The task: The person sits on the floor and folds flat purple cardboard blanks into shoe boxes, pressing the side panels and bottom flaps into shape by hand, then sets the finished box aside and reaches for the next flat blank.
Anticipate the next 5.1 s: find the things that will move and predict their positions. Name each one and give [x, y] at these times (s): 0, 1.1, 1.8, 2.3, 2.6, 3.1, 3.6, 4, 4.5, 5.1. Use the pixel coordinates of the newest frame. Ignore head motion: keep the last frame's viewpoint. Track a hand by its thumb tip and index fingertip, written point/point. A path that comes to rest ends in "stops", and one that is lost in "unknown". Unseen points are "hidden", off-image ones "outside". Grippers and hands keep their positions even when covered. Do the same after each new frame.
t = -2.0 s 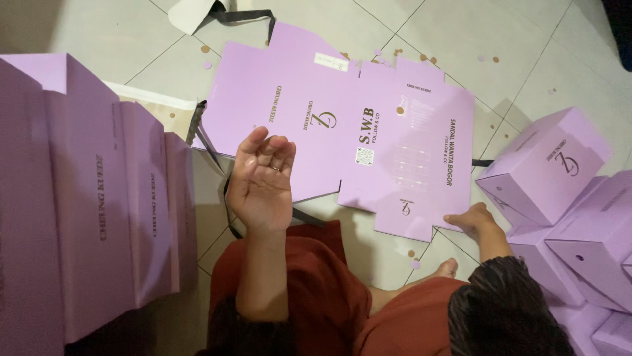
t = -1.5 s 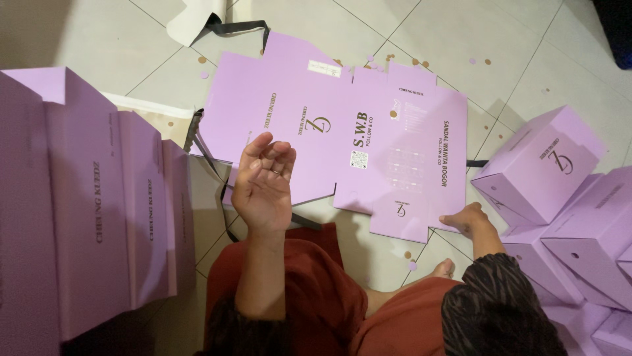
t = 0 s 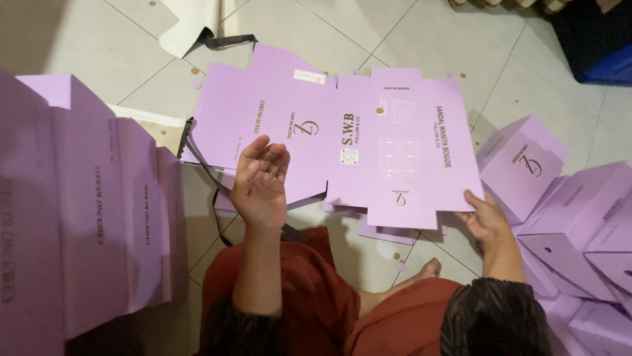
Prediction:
purple cardboard shoe box blank: [334, 140] [385, 145] [318, 134] [317, 126] [320, 128] [318, 131] [320, 119] [302, 87] [350, 98] [404, 107]
left hand: [254, 165]/[264, 139] [301, 171]/[269, 135] [273, 161]/[252, 130] [330, 202]/[325, 174] [327, 207]/[322, 173] [324, 207]/[320, 176] [333, 188]/[333, 171] [360, 181]/[342, 161] [324, 158]/[323, 147] [298, 146]/[297, 128]
right hand: [466, 191]/[464, 183] [326, 210]/[308, 199] [388, 223]/[388, 180] [385, 214]/[392, 177] [381, 218]/[384, 185] [380, 211]/[384, 183] [387, 175]/[389, 172] [400, 157]/[400, 156] [364, 182]/[357, 164] [472, 195]/[463, 186]

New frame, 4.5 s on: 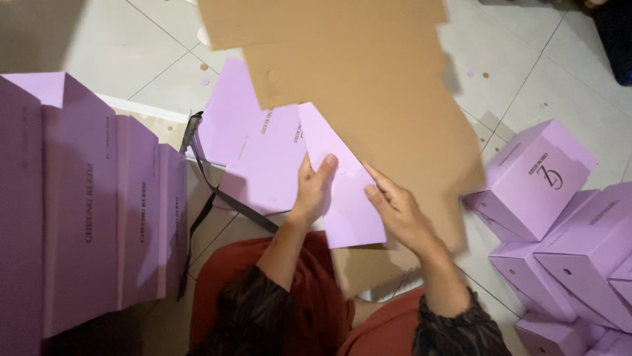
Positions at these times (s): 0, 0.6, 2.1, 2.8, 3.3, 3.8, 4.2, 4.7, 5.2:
purple cardboard shoe box blank: [360, 99] [412, 110] [382, 175] [357, 193] [359, 195] [363, 192] [345, 120] [327, 110] [311, 81]
left hand: [332, 159]/[332, 147] [305, 146]/[307, 127] [322, 182]/[318, 138] [283, 139]/[304, 140] [280, 127]/[295, 125] [311, 148]/[311, 144] [258, 128]/[260, 116] [291, 129]/[285, 120] [314, 149]/[304, 140]
right hand: [372, 187]/[366, 167] [490, 204]/[481, 195] [444, 190]/[448, 165] [423, 207]/[406, 190] [419, 205]/[404, 191] [434, 191]/[425, 178] [522, 194]/[517, 195] [591, 209]/[579, 201] [536, 188]/[528, 178]

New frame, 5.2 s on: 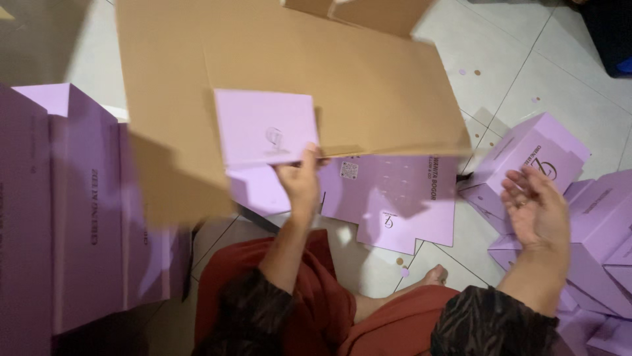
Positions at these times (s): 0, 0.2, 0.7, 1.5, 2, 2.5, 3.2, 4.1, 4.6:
purple cardboard shoe box blank: [306, 84] [302, 125] [345, 161] [357, 145] [365, 143] [358, 139] [358, 142] [356, 135] [358, 135]
left hand: [312, 150]/[302, 143] [360, 192]/[355, 186] [415, 315]/[420, 285] [310, 186]/[296, 159] [278, 167]/[262, 159] [325, 194]/[325, 177] [332, 203]/[327, 177] [330, 225]/[337, 201] [353, 207]/[338, 199]
right hand: [533, 180]/[524, 171] [472, 177]/[464, 166] [412, 187]/[418, 172] [421, 203]/[454, 189] [418, 195]/[421, 185] [399, 201]/[403, 180] [372, 206]/[385, 181] [380, 244]/[367, 203] [382, 211]/[386, 210]

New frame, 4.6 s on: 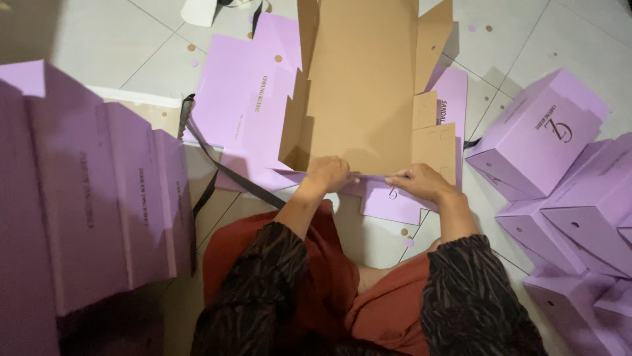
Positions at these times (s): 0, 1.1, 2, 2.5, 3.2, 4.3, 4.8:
purple cardboard shoe box blank: [360, 104] [349, 93] [323, 89] [331, 88] [343, 83] [347, 97] [347, 101]
left hand: [357, 180]/[342, 172] [335, 167]/[327, 157] [373, 170]/[349, 164] [364, 164]/[349, 174] [362, 166]/[355, 168] [364, 177]/[353, 182] [362, 173]/[353, 178]
right hand: [387, 182]/[392, 181] [419, 183]/[417, 175] [402, 155]/[395, 150] [417, 150]/[411, 145] [417, 150]/[412, 144] [366, 183]/[363, 189] [366, 187]/[366, 194]

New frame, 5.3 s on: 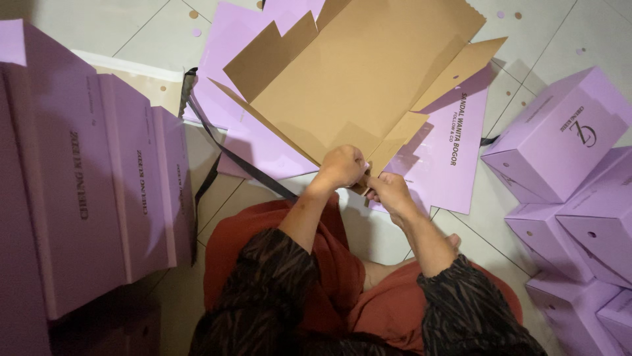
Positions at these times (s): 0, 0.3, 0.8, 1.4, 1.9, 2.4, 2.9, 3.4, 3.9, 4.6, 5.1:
purple cardboard shoe box blank: [359, 87] [359, 86] [360, 83] [385, 86] [406, 97] [408, 96] [410, 95] [410, 95] [407, 95] [402, 84] [365, 68]
left hand: [367, 164]/[360, 167] [367, 164]/[360, 167] [369, 162]/[365, 164] [369, 187]/[384, 175] [357, 182]/[363, 173] [353, 183]/[361, 175] [361, 180]/[362, 178] [360, 178]/[361, 177] [360, 178]/[362, 178] [359, 162]/[361, 161] [385, 167]/[385, 152]
right hand: [366, 180]/[367, 189] [366, 181]/[367, 188] [366, 179]/[364, 185] [400, 158]/[403, 157] [379, 177]/[375, 177] [377, 180]/[374, 180] [375, 176]/[377, 174] [374, 172]/[378, 171] [375, 177]/[374, 171] [382, 155]/[392, 148] [395, 155]/[389, 148]

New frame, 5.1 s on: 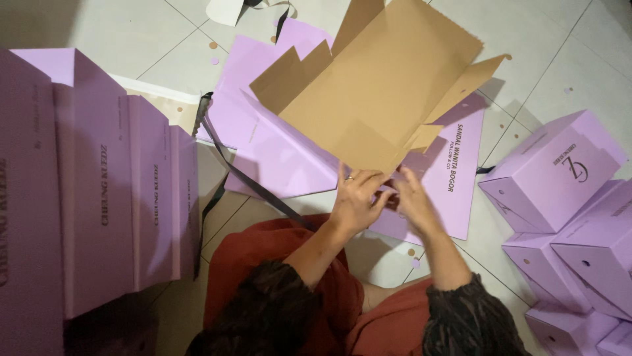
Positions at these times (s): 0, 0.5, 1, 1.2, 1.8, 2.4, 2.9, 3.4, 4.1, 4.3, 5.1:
purple cardboard shoe box blank: [367, 99] [370, 101] [387, 102] [390, 100] [412, 109] [380, 109] [379, 107] [374, 104] [371, 106] [361, 114] [355, 112]
left hand: [384, 192]/[385, 177] [305, 148]/[303, 120] [286, 142]/[283, 114] [294, 143]/[294, 117] [337, 164]/[360, 131] [380, 183]/[380, 178] [378, 182]/[375, 179] [388, 201]/[400, 198] [367, 180]/[364, 176] [365, 184]/[362, 181] [375, 158]/[394, 148]
right hand: [394, 180]/[388, 174] [350, 204]/[360, 169] [437, 186]/[455, 178] [384, 199]/[384, 175] [400, 202]/[418, 190] [455, 184]/[475, 188] [459, 171]/[479, 180] [436, 179]/[452, 185] [416, 182]/[431, 177] [407, 192]/[410, 180] [383, 215]/[387, 207]

